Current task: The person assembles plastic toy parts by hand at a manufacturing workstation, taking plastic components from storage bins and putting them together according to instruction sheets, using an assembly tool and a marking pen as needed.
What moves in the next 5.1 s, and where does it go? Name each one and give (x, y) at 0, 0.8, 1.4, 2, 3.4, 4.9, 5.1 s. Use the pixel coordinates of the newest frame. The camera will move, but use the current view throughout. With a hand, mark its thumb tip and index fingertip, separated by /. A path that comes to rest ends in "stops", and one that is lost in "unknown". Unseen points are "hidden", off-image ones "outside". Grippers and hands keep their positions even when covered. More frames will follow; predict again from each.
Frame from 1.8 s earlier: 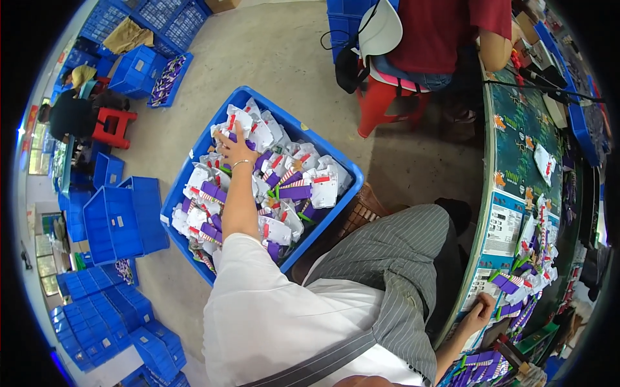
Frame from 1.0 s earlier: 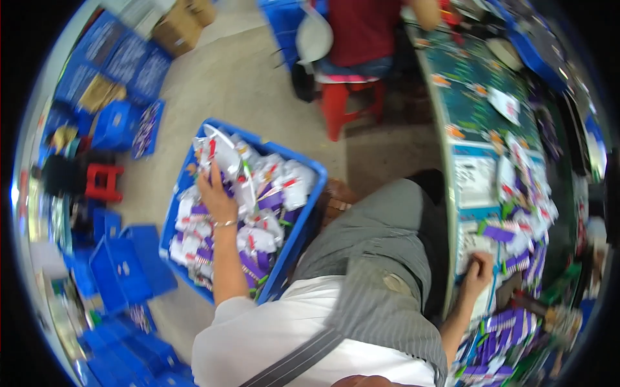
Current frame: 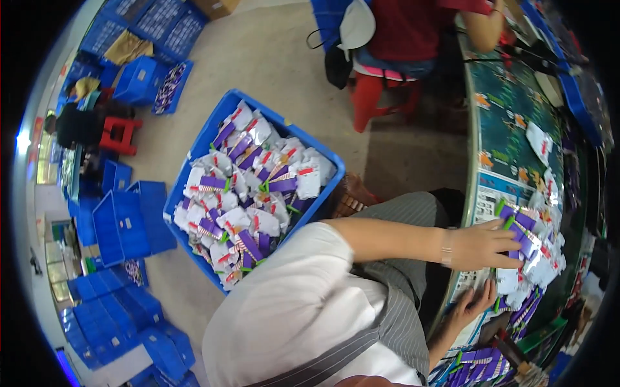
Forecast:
bunch of white and purple toy parts: hidden (224, 190) (225, 208) (228, 202) (400, 115) (530, 203) (530, 203)
left hand: (490, 260)/(512, 260) (242, 200)/(218, 190) (239, 224)/(212, 214) (241, 217)/(217, 199) (358, 226)/(363, 126) (251, 153)/(244, 136) (268, 239)/(244, 215)
right hand: (474, 290)/(489, 281) (477, 285)/(483, 276) (479, 283)/(483, 274) (478, 282)/(480, 274) (466, 278)/(470, 274) (474, 258)/(483, 243) (480, 258)/(487, 245)

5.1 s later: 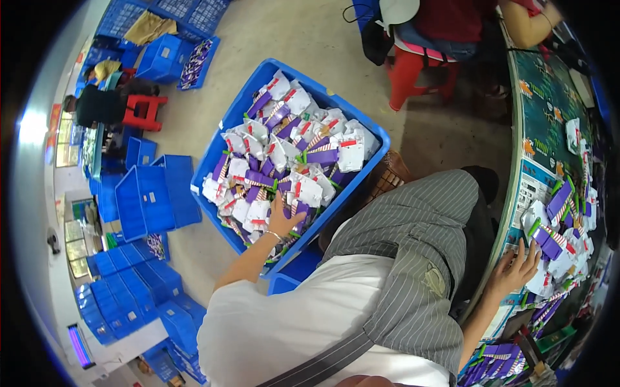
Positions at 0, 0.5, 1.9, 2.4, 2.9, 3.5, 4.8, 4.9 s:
bunch of white and purple toy parts: (302, 196) (304, 192) (274, 164) (556, 200) (587, 235) (599, 232) (577, 263) (577, 263)
purple striped toy wing: hidden hidden hidden hidden hidden hidden (448, 370) (452, 357)
small dark-handled pliers: hidden hidden hidden hidden (460, 356) (462, 366) (450, 376) (447, 372)
left hand: (302, 214)/(279, 188) (304, 218)/(289, 186) (281, 196)/(261, 145) (510, 215)/(557, 138) (577, 231)/(605, 215) (580, 231)/(605, 219) (460, 347)/(464, 349) (465, 334)/(487, 337)
right hand: (516, 251)/(524, 239) (515, 253)/(521, 241) (514, 255)/(519, 244) (495, 261)/(506, 249) (452, 352)/(466, 357) (464, 363)/(469, 368) (448, 372)/(457, 364) (446, 362)/(459, 360)

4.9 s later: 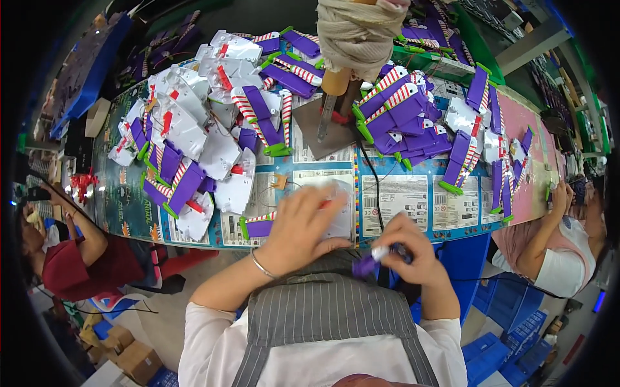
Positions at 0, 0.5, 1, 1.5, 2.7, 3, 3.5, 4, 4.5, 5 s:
white toy body with purple wing: (326, 210) (327, 226) (328, 228) (327, 231) (285, 190) (284, 185) (288, 180) (285, 174) (290, 154) (286, 153)
purple striped toy wing: (370, 261) (353, 230) (360, 236) (358, 237) (329, 217) (329, 211) (332, 210) (326, 209) (336, 189) (335, 190)
small dark-handled pliers: (400, 253) (380, 236) (361, 221) (357, 221) (336, 194) (341, 182) (342, 182) (332, 162) (342, 152) (341, 156)
left hand: (341, 243)/(339, 207) (328, 253)/(330, 203) (329, 252)/(330, 205) (331, 252)/(329, 206) (307, 212)/(300, 190) (302, 203)/(294, 185) (306, 200)/(298, 182) (301, 192)/(291, 173) (306, 172)/(296, 151) (302, 170)/(293, 150)
right hand: (383, 260)/(377, 245) (362, 241)/(358, 237) (366, 231)/(346, 213) (362, 229)/(347, 211) (335, 201)/(336, 175) (360, 190)/(358, 179) (356, 190)/(357, 178) (355, 169)/(353, 165) (359, 159)/(357, 154) (357, 162)/(354, 153)

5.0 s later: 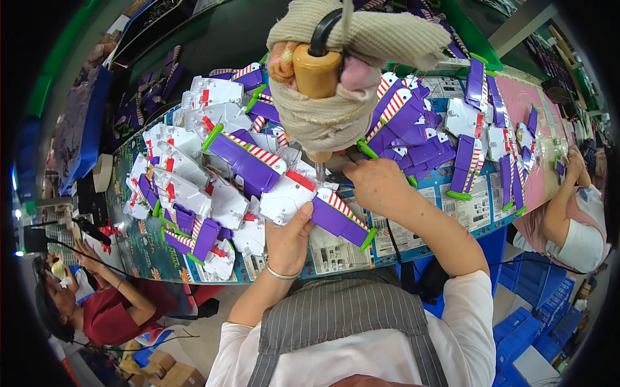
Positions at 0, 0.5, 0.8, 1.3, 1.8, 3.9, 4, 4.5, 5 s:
white toy body with purple wing: (290, 193) (290, 193) (290, 193) (301, 207) (327, 250) hidden hidden hidden hidden
purple striped toy wing: (342, 220) (342, 219) (342, 217) (347, 227) (364, 268) hidden hidden hidden hidden
purple striped toy wing: hidden hidden hidden hidden hidden (374, 124) (371, 125) (368, 245) (392, 254)
small dark-handled pliers: (344, 181) (344, 180) (343, 178) (348, 182) (369, 228) (393, 96) (395, 106) (388, 262) (426, 257)
left hand: (308, 207)/(296, 187) (308, 206)/(297, 187) (310, 207)/(297, 186) (323, 224)/(314, 203) (322, 267)/(318, 240) (317, 266)/(323, 246) (318, 267)/(324, 246) (358, 268)/(353, 229) (372, 273)/(369, 240)
right hand: (360, 185)/(356, 176) (359, 181)/(356, 176) (359, 181)/(355, 175) (369, 195)/(364, 190) (382, 230)/(378, 221) (382, 99)/(380, 75) (390, 110)/(385, 85) (395, 244)/(381, 240) (396, 261)/(399, 251)

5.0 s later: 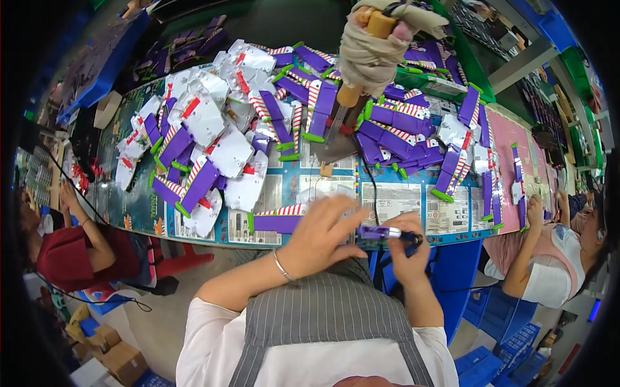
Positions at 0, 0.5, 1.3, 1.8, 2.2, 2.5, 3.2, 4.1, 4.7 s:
white toy body with purple wing: (329, 218) (323, 224) (321, 227) (323, 227) (316, 230) (315, 233) (290, 191) (296, 160) (293, 162)
purple striped toy wing: (378, 233) (343, 235) (350, 234) (352, 232) (352, 230) (355, 227) (332, 217) (336, 194) (334, 194)
small dark-handled pliers: (411, 238) (382, 214) (350, 221) (354, 217) (351, 209) (350, 204) (337, 185) (345, 156) (342, 156)
left hand: (356, 249)/(359, 211) (322, 247)/(321, 201) (324, 249)/(322, 201) (325, 246)/(321, 201) (299, 264)/(299, 250) (310, 272)/(309, 238) (307, 206)/(300, 187) (312, 171)/(306, 156) (311, 173)/(300, 155)
right hand: (382, 240)/(386, 228) (354, 243)/(347, 238) (354, 229)/(336, 208) (350, 224)/(336, 208) (347, 217)/(344, 199) (346, 215)/(340, 196) (351, 189)/(349, 181) (357, 161)/(354, 157) (356, 162)/(352, 156)

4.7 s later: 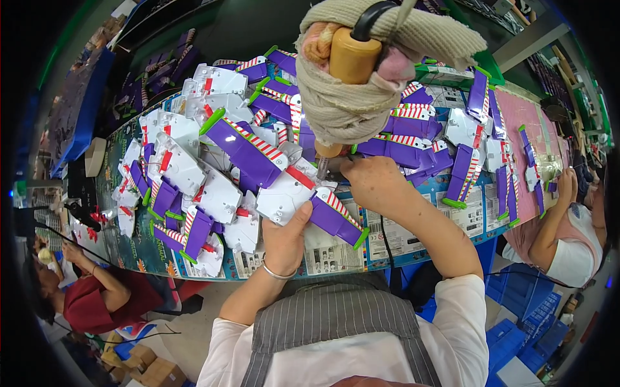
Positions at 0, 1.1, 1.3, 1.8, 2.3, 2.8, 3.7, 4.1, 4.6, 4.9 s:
white toy body with purple wing: (289, 192) (293, 205) (316, 246) (327, 261) (487, 138) (465, 130) stops
purple striped toy wing: (338, 217) (346, 227) (352, 269) (356, 278) (489, 188) (461, 176) stops
white toy body with purple wing: hidden hidden hidden hidden (225, 128) (274, 224) (330, 242) (326, 238) (326, 238) (323, 260)
purple striped toy wing: hidden hidden hidden hidden hidden hidden (450, 156) (376, 244) (363, 343) (374, 257)
small dark-handled pliers: (341, 175) (344, 188) (362, 229) (379, 244) (521, 162) (494, 159) (464, 175) (423, 266) (385, 316) (387, 267)
left hand: (308, 205)/(294, 184) (314, 223)/(305, 202) (322, 272)/(315, 239) (320, 290)/(316, 250) (233, 148)/(245, 125) (261, 266)/(263, 259) (300, 267)/(313, 257) (357, 280)/(351, 270) (351, 284)/(353, 269) (332, 281)/(329, 241)
right hand: (358, 180)/(352, 173) (359, 191)/(356, 186) (370, 226)/(370, 225) (370, 253)/(366, 239) (512, 160)/(510, 156) (489, 161)/(493, 146) (447, 173)/(455, 154) (397, 266)/(405, 259) (372, 327)/(362, 318) (391, 266)/(379, 258)

